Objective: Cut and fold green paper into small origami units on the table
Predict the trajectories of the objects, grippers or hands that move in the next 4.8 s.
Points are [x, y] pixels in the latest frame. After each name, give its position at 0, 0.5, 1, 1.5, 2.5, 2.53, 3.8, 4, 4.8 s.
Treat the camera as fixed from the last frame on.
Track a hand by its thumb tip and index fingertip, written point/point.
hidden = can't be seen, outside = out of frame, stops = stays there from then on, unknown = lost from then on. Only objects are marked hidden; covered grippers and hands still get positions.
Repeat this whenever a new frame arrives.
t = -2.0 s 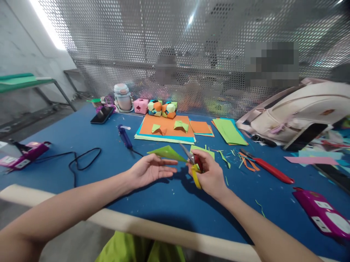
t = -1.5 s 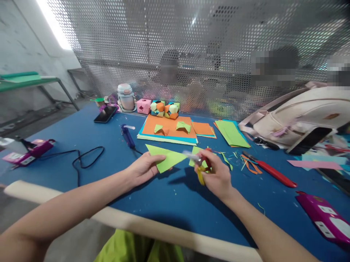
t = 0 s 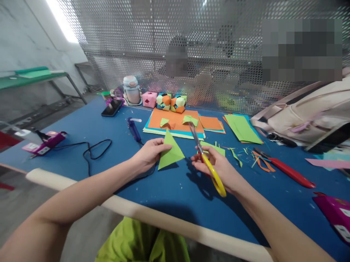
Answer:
green folded paper triangle: [171, 153] [164, 146] [165, 148] [165, 150] [169, 159] [170, 159] [172, 164] stops
scissors with yellow and red handles: [204, 159] [199, 169] [198, 168] [197, 168] [194, 170] stops
left hand: [175, 149]/[173, 148] [166, 140]/[166, 137] [167, 142]/[166, 138] [168, 143]/[167, 141] [174, 152]/[172, 149] [174, 152]/[173, 150] [178, 156]/[176, 153] stops
right hand: [192, 166]/[196, 151] [186, 170]/[188, 160] [185, 170]/[188, 162] [185, 172]/[187, 164] [183, 172]/[186, 164] stops

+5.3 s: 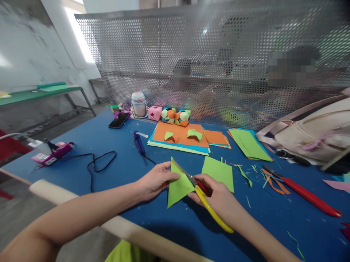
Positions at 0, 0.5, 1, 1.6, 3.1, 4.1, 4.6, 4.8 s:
green folded paper triangle: [178, 185] [180, 189] [179, 189] [175, 180] [174, 180] [167, 189] stops
scissors with yellow and red handles: [202, 193] [201, 194] [199, 192] [210, 173] [257, 175] stops
green paper square: [219, 172] [219, 172] [219, 172] [219, 172] [221, 169] [184, 183] [190, 174] [187, 171]
left hand: [185, 176]/[182, 171] [186, 180]/[184, 174] [187, 181]/[185, 173] [180, 173]/[180, 168] [180, 175]/[177, 156] [182, 166]/[179, 172] [185, 173]/[186, 169] [181, 169]/[182, 166]
right hand: [190, 193]/[191, 184] [196, 197]/[190, 182] [193, 195]/[190, 183] [212, 174]/[209, 165] [220, 168]/[219, 165] [197, 187]/[202, 192] [201, 174]/[208, 185] [208, 168]/[207, 175]

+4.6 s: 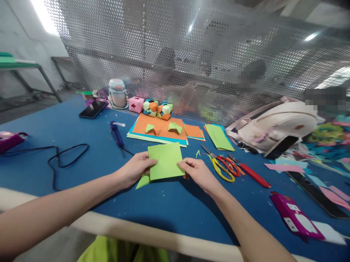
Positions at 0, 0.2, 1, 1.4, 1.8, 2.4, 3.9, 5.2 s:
green paper square: [166, 161] [165, 157] [178, 150] [179, 151] [181, 151] [189, 146] [178, 145] [184, 153]
left hand: [163, 163]/[164, 159] [159, 159]/[161, 157] [162, 159]/[164, 158] [163, 160]/[164, 160] [165, 159]/[165, 158] [171, 154]/[171, 153] [167, 156]/[166, 150] [167, 159]/[167, 151]
right hand: [178, 162]/[183, 172] [184, 158]/[183, 163] [213, 140]/[215, 137] [221, 139]/[222, 137] [216, 144]/[219, 142] [216, 144]/[219, 142] [189, 155]/[191, 161] [209, 156]/[211, 162]

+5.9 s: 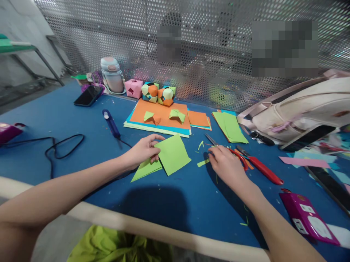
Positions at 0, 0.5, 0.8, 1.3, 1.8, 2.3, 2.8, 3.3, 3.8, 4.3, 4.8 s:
green paper square: [173, 154] [177, 154] [178, 157] [180, 166] [177, 173] [178, 177] [177, 178] [177, 179] [176, 178] [178, 177] [180, 176]
left hand: [161, 151]/[165, 141] [167, 154]/[168, 144] [167, 149]/[165, 151] [165, 161]/[167, 160] [164, 162]/[168, 159] [162, 162]/[168, 159] [160, 164]/[168, 160] [161, 164]/[167, 160] [166, 163]/[169, 161] [168, 163]/[170, 162] [169, 163]/[170, 162]
right hand: [210, 154]/[206, 154] [191, 158]/[193, 149] [191, 159]/[193, 158] [185, 166]/[186, 166] [185, 170]/[178, 168] [187, 175]/[179, 177] [186, 175]/[176, 173] [185, 178]/[176, 174] [186, 178]/[178, 175] [189, 178]/[182, 176] [192, 179]/[185, 177]

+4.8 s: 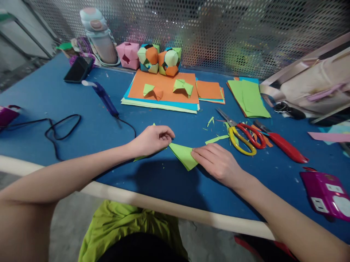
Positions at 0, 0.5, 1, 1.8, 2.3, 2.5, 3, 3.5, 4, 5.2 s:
left hand: [172, 142]/[173, 141] [171, 141]/[175, 142] [170, 141]/[174, 147] [175, 147]/[171, 148] [179, 159]/[170, 146] [178, 160]/[170, 146] [178, 159]/[170, 146] [177, 159]/[169, 146] [178, 158]/[167, 145] [178, 153]/[170, 150]
right hand: [198, 158]/[190, 156] [195, 162]/[186, 158] [195, 162]/[186, 159] [198, 162]/[188, 158] [205, 161]/[194, 158] [213, 159]/[201, 158] [193, 164]/[190, 141] [186, 181]/[206, 154] [173, 194]/[180, 159] [183, 168]/[197, 153]

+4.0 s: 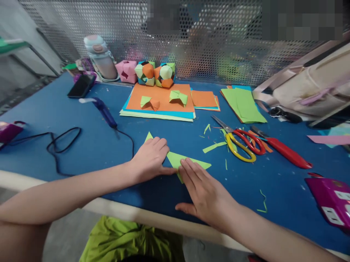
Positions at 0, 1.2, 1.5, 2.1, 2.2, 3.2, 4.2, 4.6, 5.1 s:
scissors with yellow and red handles: [238, 140] [238, 140] [238, 140] [238, 140] [233, 141] [236, 143] [208, 169] [208, 168] [203, 169]
green paper square: [183, 162] [184, 167] [186, 168] [177, 148] [169, 134] [159, 132] [159, 141] [159, 141] [161, 147]
left hand: [175, 168]/[165, 154] [175, 162]/[168, 159] [180, 166]/[178, 157] [168, 149]/[167, 153] [163, 138]/[162, 143] [161, 136]/[163, 130] [165, 138]/[169, 142] [166, 139]/[170, 142] [168, 145]/[171, 146]
right hand: [172, 207]/[178, 168] [181, 178]/[194, 162] [198, 165]/[199, 165] [224, 147]/[220, 148] [234, 140]/[231, 140] [221, 146]/[215, 133] [196, 171]/[191, 162] [194, 171]/[191, 160] [188, 174]/[186, 162]

